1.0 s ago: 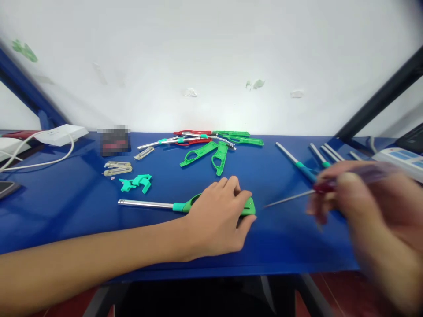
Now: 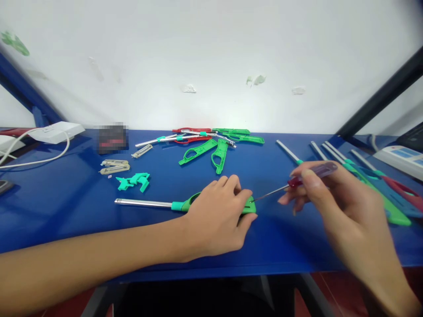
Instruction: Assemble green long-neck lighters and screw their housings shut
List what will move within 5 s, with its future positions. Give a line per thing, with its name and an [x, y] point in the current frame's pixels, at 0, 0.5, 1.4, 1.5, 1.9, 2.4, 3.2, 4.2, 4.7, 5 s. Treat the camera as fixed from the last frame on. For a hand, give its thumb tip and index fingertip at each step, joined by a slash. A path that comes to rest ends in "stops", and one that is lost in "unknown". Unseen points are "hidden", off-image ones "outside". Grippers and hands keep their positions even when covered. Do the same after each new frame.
purple and red screwdriver: [294, 183] [275, 178] [268, 185] [266, 184] [302, 172] [275, 182] stops
left hand: [256, 214]/[250, 198] [254, 213]/[250, 198] [255, 212]/[248, 200] [255, 213]/[248, 199] [258, 215]/[249, 196] [260, 171]/[234, 194] [247, 189]/[235, 192] [222, 190]/[264, 187] [232, 199]/[245, 198] [231, 197]/[248, 190]
right hand: [299, 175]/[292, 179] [276, 180]/[275, 144] [275, 173]/[256, 159] [269, 171]/[260, 163] [299, 148]/[305, 142] [251, 198]/[248, 177] [284, 191]/[279, 175] [273, 213]/[240, 182] unknown

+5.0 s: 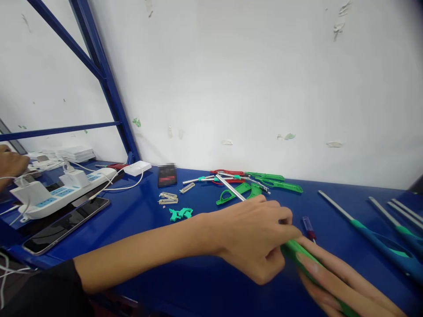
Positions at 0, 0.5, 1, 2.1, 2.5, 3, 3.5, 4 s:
green long-neck lighter: [292, 248] [387, 222] [368, 235] stops
green housing half: [234, 192] [234, 192] [234, 192] [240, 195] [239, 199] [236, 203] [237, 199] [237, 199]
green housing half: [255, 191] [255, 191] [255, 191] [262, 212] [262, 207] stops
left hand: [276, 247]/[292, 244] [278, 228]/[307, 230] [268, 248]/[279, 253] [233, 212]/[240, 214] [236, 207]/[240, 195] [237, 195]/[233, 194] [240, 208]/[241, 199] [239, 211]/[241, 202]

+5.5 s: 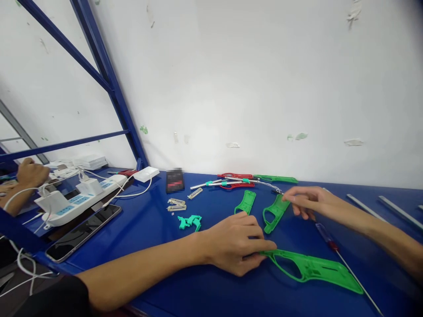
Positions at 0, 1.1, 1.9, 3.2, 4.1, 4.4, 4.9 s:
green housing half: [312, 268] [308, 259] hidden [312, 270] stops
metal nozzle tube with teal collar and wires: [247, 180] [247, 180] [250, 172] [277, 195] [271, 210] [269, 215] [267, 215]
left hand: [265, 255]/[276, 249] [267, 261]/[267, 261] [272, 256]/[263, 254] [253, 213]/[270, 198] [255, 213]/[265, 203] [260, 217]/[263, 206] [261, 219]/[263, 210]
right hand: [285, 196]/[281, 204] [279, 190]/[280, 185] [264, 175]/[266, 177] [297, 203]/[295, 213] [300, 215]/[285, 214] [296, 218]/[289, 219] [285, 223]/[289, 233]

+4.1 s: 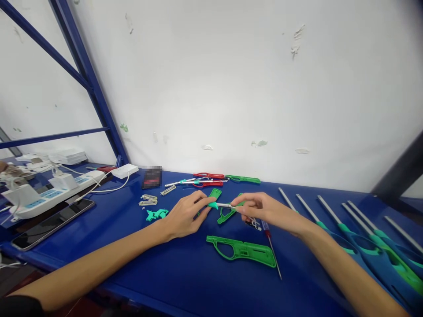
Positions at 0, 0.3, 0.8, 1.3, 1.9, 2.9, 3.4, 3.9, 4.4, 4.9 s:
metal nozzle tube with teal collar and wires: [215, 205] [215, 208] [214, 209] [214, 209] [212, 210] [210, 214] [206, 220] [206, 227] [209, 230] [207, 236]
left hand: [208, 208]/[217, 200] [211, 211]/[216, 202] [212, 213]/[216, 205] [212, 213]/[217, 206] [210, 214]/[216, 206] [209, 217]/[211, 216] [208, 223]/[211, 222] [208, 230]/[209, 229] [205, 231]/[204, 236] [203, 238]/[198, 240]
right hand: [234, 209]/[230, 208] [234, 211]/[234, 213] [227, 215]/[232, 224] [228, 215]/[230, 224] [229, 215]/[231, 224] [226, 219]/[226, 227] [222, 231]/[226, 236] [218, 236]/[224, 244] [220, 240]/[221, 238] [219, 243]/[221, 240]

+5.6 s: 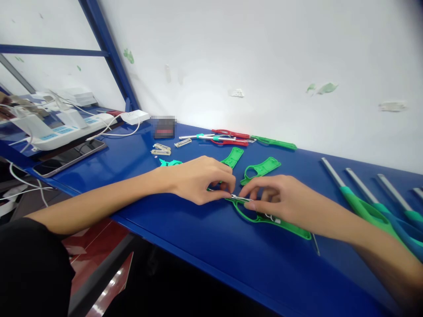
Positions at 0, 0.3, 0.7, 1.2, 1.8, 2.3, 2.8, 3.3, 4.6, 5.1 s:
green housing half: [268, 218] [268, 218] [268, 218] [271, 223] [271, 223] [271, 224] [275, 229] [275, 228] [277, 232] [277, 232]
left hand: [230, 197]/[229, 199] [227, 197]/[223, 201] [227, 196]/[222, 200] [227, 199]/[223, 204] [224, 197]/[223, 205] [229, 199]/[226, 202] [225, 199]/[224, 202] [225, 200]/[227, 203] [231, 193]/[235, 201] [231, 193]/[235, 201]
right hand: [241, 202]/[241, 202] [241, 203]/[241, 203] [242, 197]/[242, 201] [240, 211]/[240, 206] [240, 209]/[239, 206] [239, 209]/[239, 205] [236, 208]/[236, 205] [239, 208]/[238, 208] stops

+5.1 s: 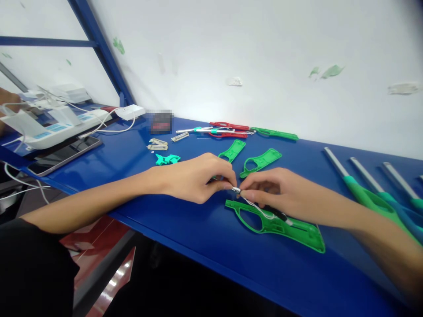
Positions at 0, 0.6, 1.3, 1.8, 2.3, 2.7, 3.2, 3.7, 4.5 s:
metal nozzle tube with teal collar and wires: [235, 189] [235, 191] [232, 191] [227, 200] [225, 204] [228, 204] [228, 200] stops
left hand: [230, 186]/[234, 194] [230, 188]/[236, 196] [233, 193]/[238, 198] [231, 208]/[231, 203] [229, 213]/[229, 209] [231, 212]/[230, 208] [226, 200]/[231, 203] [224, 196]/[223, 201] [218, 195]/[218, 203]
right hand: [239, 199]/[239, 203] [240, 201]/[244, 207] [242, 204]/[242, 205] [241, 210]/[240, 207] [245, 226]/[241, 212] [267, 221]/[258, 211] [261, 216]/[261, 212] stops

